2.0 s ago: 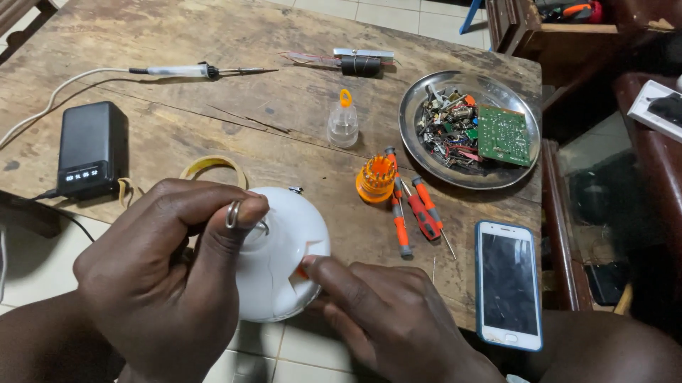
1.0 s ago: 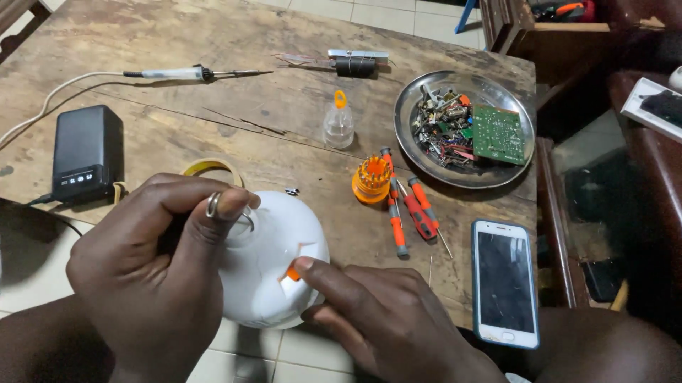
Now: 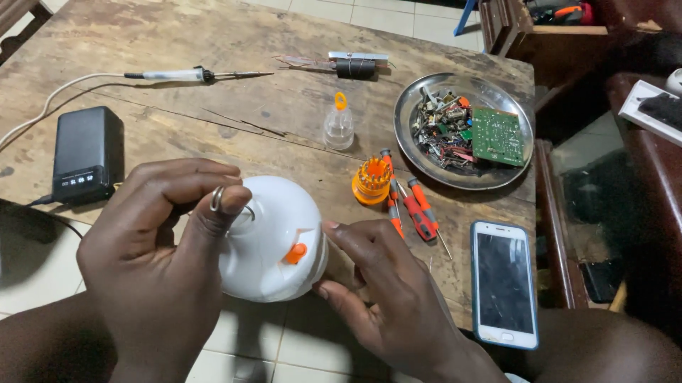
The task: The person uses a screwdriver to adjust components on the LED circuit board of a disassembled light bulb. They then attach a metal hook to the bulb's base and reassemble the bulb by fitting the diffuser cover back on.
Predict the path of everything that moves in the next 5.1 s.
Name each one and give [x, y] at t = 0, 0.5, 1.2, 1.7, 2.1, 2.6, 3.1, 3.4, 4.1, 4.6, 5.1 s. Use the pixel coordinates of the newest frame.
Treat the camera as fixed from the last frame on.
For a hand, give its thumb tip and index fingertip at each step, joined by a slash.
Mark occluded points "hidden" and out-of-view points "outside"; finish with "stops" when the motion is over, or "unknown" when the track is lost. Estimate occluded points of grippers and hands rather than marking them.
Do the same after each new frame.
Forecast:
white LED bulb body with metal hook: [271, 236] [273, 229] [294, 232] [309, 238] [313, 245] [319, 243] [319, 238] [325, 233] [331, 231] [324, 234] [322, 233]
left hand: [237, 183]/[233, 186] [239, 181]/[244, 183] [291, 204]/[298, 198] [327, 226]/[323, 209] [323, 227]/[329, 205] [328, 233]/[330, 213] [330, 229]/[329, 208] [333, 230]/[331, 209] [328, 233]/[333, 216] [318, 228]/[328, 201] [317, 226]/[326, 201]
right hand: [321, 287]/[330, 228] [315, 288]/[326, 223] [323, 286]/[320, 249] [338, 268]/[338, 252] [345, 277]/[342, 268] [353, 278]/[348, 273] [347, 283]/[349, 281] [353, 269]/[356, 266] [359, 264]/[352, 262] [354, 267]/[349, 262] [352, 272]/[347, 260]

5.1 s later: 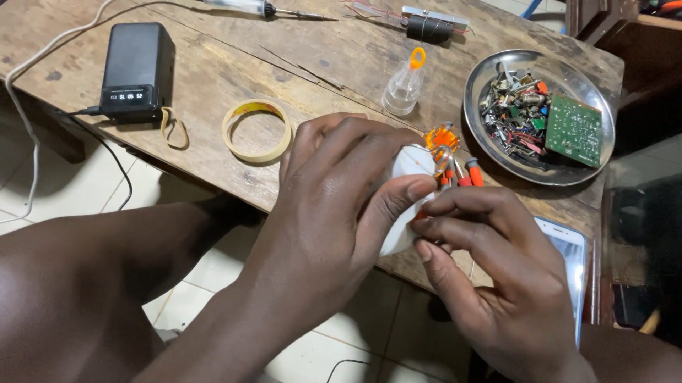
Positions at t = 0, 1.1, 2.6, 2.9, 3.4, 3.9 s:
white LED bulb body with metal hook: [405, 191] [415, 194] [410, 191] [406, 190] [407, 192] [385, 181]
left hand: [421, 179]/[422, 156] [434, 189]/[435, 162] [427, 182]/[427, 143] [424, 180]/[429, 139] [424, 181]/[425, 141] [416, 186]/[403, 132]
right hand: [424, 241]/[418, 228] [439, 235]/[434, 221] [437, 236]/[424, 224] [433, 233]/[435, 212] [432, 239]/[430, 224] [422, 245]/[416, 209]

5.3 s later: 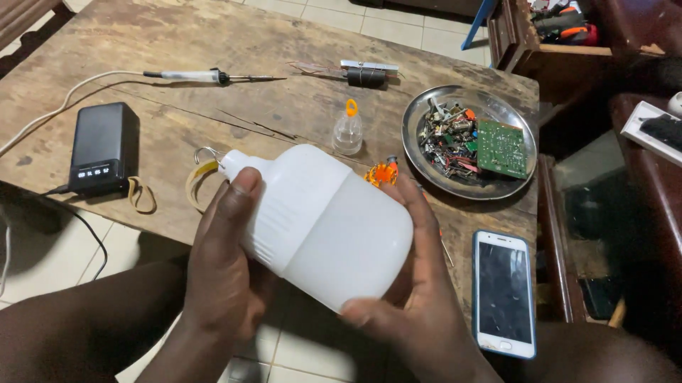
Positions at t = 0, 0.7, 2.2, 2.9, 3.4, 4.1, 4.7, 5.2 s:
white LED bulb body with metal hook: [290, 202] [311, 207] [243, 179] [175, 156] [178, 157] [317, 225] [378, 259] [377, 260]
white dome diffuser cover: [354, 245] [386, 258] [397, 226] [326, 258] [273, 156] [273, 156] [273, 156] [273, 141]
left hand: [249, 178]/[269, 177] [322, 228]/[295, 179] [156, 162]/[243, 128] [59, 141]/[162, 99] [69, 141]/[162, 103] [246, 175]/[309, 163] [316, 199]/[249, 153] [288, 161]/[222, 89]
right hand: [349, 312]/[402, 178] [399, 255]/[364, 191] [382, 288]/[453, 173] [311, 304]/[331, 230] [347, 255]/[355, 230] [370, 251]/[382, 197] [401, 249]/[403, 206] [403, 256]/[405, 208]

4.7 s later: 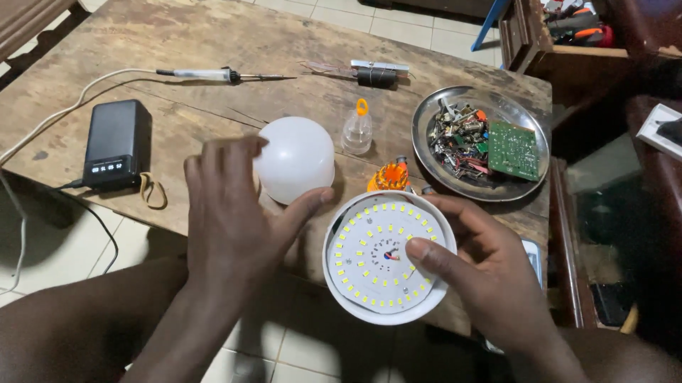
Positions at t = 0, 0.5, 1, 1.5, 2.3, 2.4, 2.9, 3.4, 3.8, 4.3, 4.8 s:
white LED bulb body with metal hook: [388, 256] [388, 257] [378, 259] [368, 268] [362, 277] [360, 279] [366, 282] stops
white dome diffuser cover: [294, 160] [289, 136] [237, 94] [260, 86] stops
long wood splinter: [241, 112] [241, 112] [241, 112] [241, 112] [297, 133] [295, 134] [271, 113] [259, 106] [224, 64] [217, 52] [229, 73]
left hand: [327, 195]/[262, 148] [299, 157]/[236, 85] [230, 112]/[170, 56] [273, 138]/[272, 105] [279, 138]/[306, 123] [275, 138]/[298, 129] [261, 96]/[263, 94] [242, 106]/[249, 91] [234, 80]/[237, 92] [224, 72]/[237, 83] [226, 77]/[233, 85]
right hand: [412, 247]/[414, 205] [414, 253]/[417, 207] [405, 254]/[409, 208] [390, 264]/[390, 215] [382, 272]/[384, 231] [380, 276]/[383, 234] [386, 281]/[388, 235] [387, 283]/[387, 234] [388, 284]/[388, 234] [388, 284]/[390, 238] [385, 290]/[388, 237]

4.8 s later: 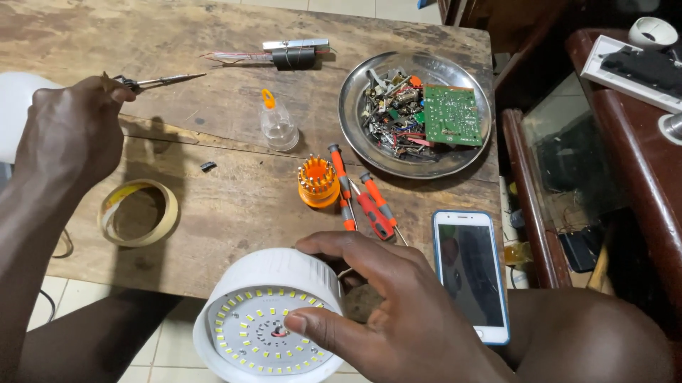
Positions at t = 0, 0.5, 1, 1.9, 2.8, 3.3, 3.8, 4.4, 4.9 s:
white dome diffuser cover: [17, 109] [17, 109] [17, 109] [17, 109] [65, 126] [199, 66] [213, 77] stops
long wood splinter: [107, 83] [140, 122] [185, 131] [121, 99] [168, 134] [168, 134] [168, 134] [159, 134] [93, 73]
left hand: [108, 89]/[126, 96] [126, 138]/[138, 112] [165, 147]/[183, 123] [114, 90]/[118, 93] [104, 117]/[12, 62] [228, 87]/[170, 3] [127, 117]/[156, 106] [156, 149]/[145, 126] [99, 85]/[91, 110]
right hand: [293, 321]/[299, 253] [289, 321]/[298, 255] [284, 326]/[291, 259] [293, 326]/[298, 253] [290, 329]/[298, 254] [290, 332]/[296, 260] [284, 334]/[288, 260] [279, 336]/[285, 265] [280, 338]/[286, 264]

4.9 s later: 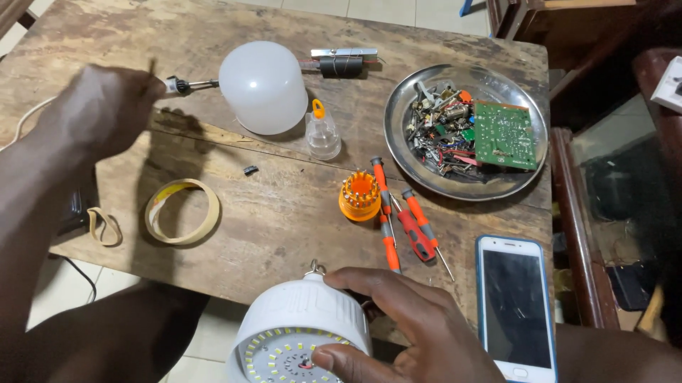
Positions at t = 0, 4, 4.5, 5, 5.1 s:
white LED bulb body with metal hook: [300, 336] [330, 308] [331, 304] [308, 288] [298, 290]
long wood splinter: [151, 74] [69, 30] stops
right hand: [321, 358]/[328, 280] [407, 301]/[386, 264] [520, 272]/[489, 238] [353, 313]/[349, 261] [319, 314]/[337, 248]

